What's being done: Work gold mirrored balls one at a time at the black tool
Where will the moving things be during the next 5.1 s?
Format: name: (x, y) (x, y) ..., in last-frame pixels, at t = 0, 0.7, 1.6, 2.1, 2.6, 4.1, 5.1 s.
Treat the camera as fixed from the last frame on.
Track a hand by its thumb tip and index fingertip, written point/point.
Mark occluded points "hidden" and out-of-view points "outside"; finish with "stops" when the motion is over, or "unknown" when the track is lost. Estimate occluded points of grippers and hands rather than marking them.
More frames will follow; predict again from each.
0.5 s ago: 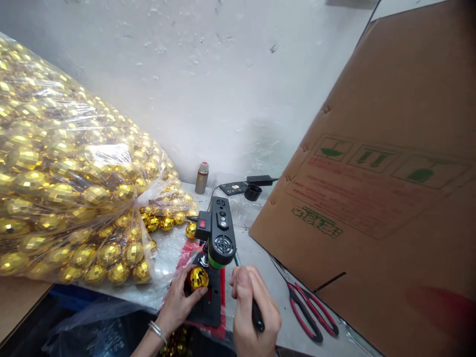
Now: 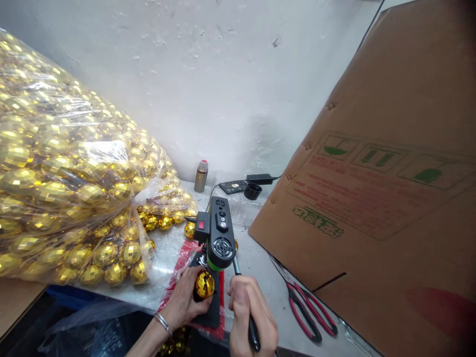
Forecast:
gold mirrored ball: (237, 245) (237, 245) (237, 245) (245, 256) (221, 310) (204, 286) (205, 286)
black-handled drill press lever: (253, 332) (239, 327) (259, 323) (249, 309) (249, 309) (249, 309) (241, 321)
left hand: (206, 298)/(207, 273) (206, 300)/(207, 277) (202, 307)/(204, 280) unknown
right hand: (239, 288)/(227, 306) (234, 303)/(219, 321) (241, 281)/(227, 302) (242, 260)/(246, 244) (218, 314)/(229, 287) unknown

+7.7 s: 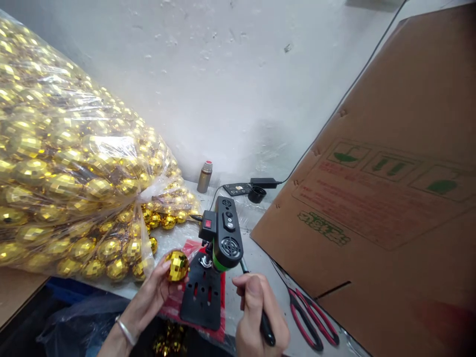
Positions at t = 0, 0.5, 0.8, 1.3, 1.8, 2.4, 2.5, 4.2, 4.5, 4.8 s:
gold mirrored ball: (177, 266) (200, 284) (207, 286) (206, 286) (206, 286) (207, 287) (206, 287) hidden hidden hidden
black-handled drill press lever: (265, 324) (261, 331) (261, 334) (245, 332) (244, 331) (245, 329) (245, 329) hidden hidden (249, 324)
left hand: (175, 261)/(180, 256) (205, 290)/(199, 269) (208, 296)/(207, 273) (209, 301)/(209, 279) (210, 300)/(210, 280) (210, 301)/(211, 277) (210, 301)/(211, 278) (174, 238)/(178, 229) (172, 228)/(178, 218) (182, 239)/(177, 228)
right hand: (253, 279)/(232, 292) (253, 284)/(231, 292) (251, 285)/(231, 294) (241, 307)/(221, 302) (239, 313)/(221, 306) stops

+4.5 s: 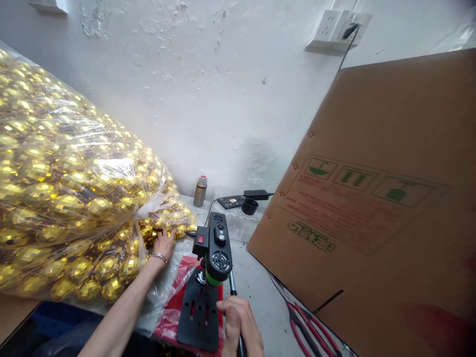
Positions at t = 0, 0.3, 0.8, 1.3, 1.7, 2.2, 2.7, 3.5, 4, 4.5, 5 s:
gold mirrored ball: hidden (171, 252) (184, 295) (198, 305) (201, 304) (202, 306) (203, 306) (204, 307) (193, 327) hidden hidden
gold mirrored ball: hidden hidden hidden hidden hidden (171, 255) (171, 255) (171, 255) (171, 255) (179, 262) (176, 274)
black-handled drill press lever: hidden (245, 341) (244, 340) (244, 341) (244, 344) (238, 341) (237, 339) (231, 343) (250, 333) (240, 345) (245, 339)
left hand: (168, 243)/(175, 233) (178, 254)/(173, 243) (186, 289)/(185, 287) (200, 313)/(199, 290) (205, 316)/(205, 294) (207, 322)/(206, 297) (207, 321)/(207, 295) (208, 320)/(206, 294) (195, 349)/(197, 306) (186, 264)/(182, 257) (177, 276)/(175, 266)

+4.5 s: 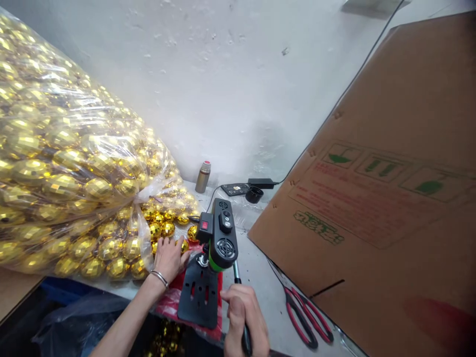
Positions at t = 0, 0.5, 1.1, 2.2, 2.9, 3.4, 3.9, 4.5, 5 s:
gold mirrored ball: (182, 247) (180, 261) (203, 281) (206, 273) (205, 275) (202, 283) hidden hidden hidden
gold mirrored ball: hidden hidden (171, 250) (171, 250) (171, 250) (171, 250) (169, 258) (180, 285) (202, 285)
black-handled drill press lever: (245, 333) (252, 328) (254, 331) (240, 318) (239, 320) (242, 324) (246, 328) (254, 328) (254, 328)
left hand: (187, 248)/(184, 241) (179, 260)/(176, 249) (200, 293)/(196, 272) (204, 300)/(208, 278) (204, 298)/(207, 278) (196, 310)/(203, 285) (167, 268)/(169, 254) (179, 281)/(172, 263) (197, 296)/(200, 271)
right hand: (238, 296)/(220, 302) (242, 289)/(223, 298) (241, 292)/(223, 298) (235, 310)/(217, 304) (235, 314)/(215, 307) unknown

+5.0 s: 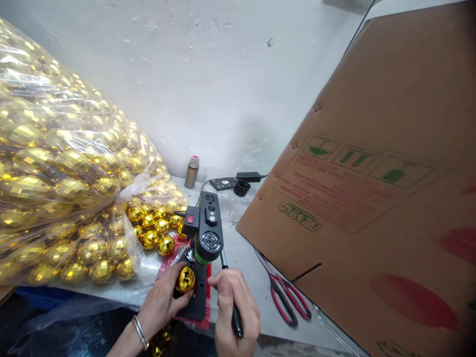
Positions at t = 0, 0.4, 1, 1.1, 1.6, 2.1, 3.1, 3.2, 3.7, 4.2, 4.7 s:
gold mirrored ball: (185, 280) (188, 277) (192, 278) (192, 277) (190, 275) (190, 275) (167, 348) hidden hidden hidden hidden
gold mirrored ball: (166, 245) (166, 245) (166, 245) (166, 245) (166, 245) (166, 245) (166, 245) (168, 243) (169, 269) (187, 275) (191, 279)
black-handled drill press lever: (236, 316) (236, 318) (234, 319) (232, 319) (225, 315) (224, 317) (232, 315) (231, 316) (238, 309) (236, 314) (230, 323)
left hand: (186, 289)/(188, 266) (185, 289)/(193, 266) (199, 290)/(196, 270) (197, 290)/(196, 270) (196, 292)/(197, 271) (196, 291)/(197, 270) (167, 274)/(169, 254) (165, 255)/(174, 241) (175, 263)/(173, 253) (193, 277)/(185, 261) (192, 290)/(194, 267)
right hand: (223, 282)/(208, 290) (225, 282)/(207, 291) (224, 284)/(207, 292) (222, 287)/(205, 293) (219, 299)/(200, 298) (220, 305)/(201, 303) (223, 281)/(207, 293) (222, 284)/(206, 295) (227, 273)/(212, 290) (226, 279)/(212, 293) (221, 292)/(206, 297)

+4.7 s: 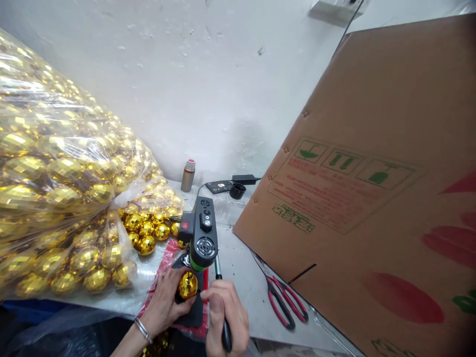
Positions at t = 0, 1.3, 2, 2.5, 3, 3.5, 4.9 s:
gold mirrored ball: (187, 285) (187, 283) (176, 310) hidden hidden hidden hidden
gold mirrored ball: (147, 245) (147, 245) (147, 245) (158, 248) (172, 279) (185, 286) (188, 284)
black-handled drill press lever: (225, 328) (218, 322) (233, 312) (226, 324) (235, 310) (232, 315) (220, 317)
left hand: (188, 296)/(190, 272) (190, 297)/(193, 273) (176, 318)/(179, 285) (158, 253)/(165, 238) (178, 279)/(175, 267) (184, 296)/(188, 273) (190, 301)/(194, 275)
right hand: (217, 297)/(201, 302) (212, 309)/(196, 305) (221, 277)/(207, 289) (217, 292)/(201, 301) (221, 274)/(208, 292) (219, 280)/(206, 294) (215, 304)/(197, 301)

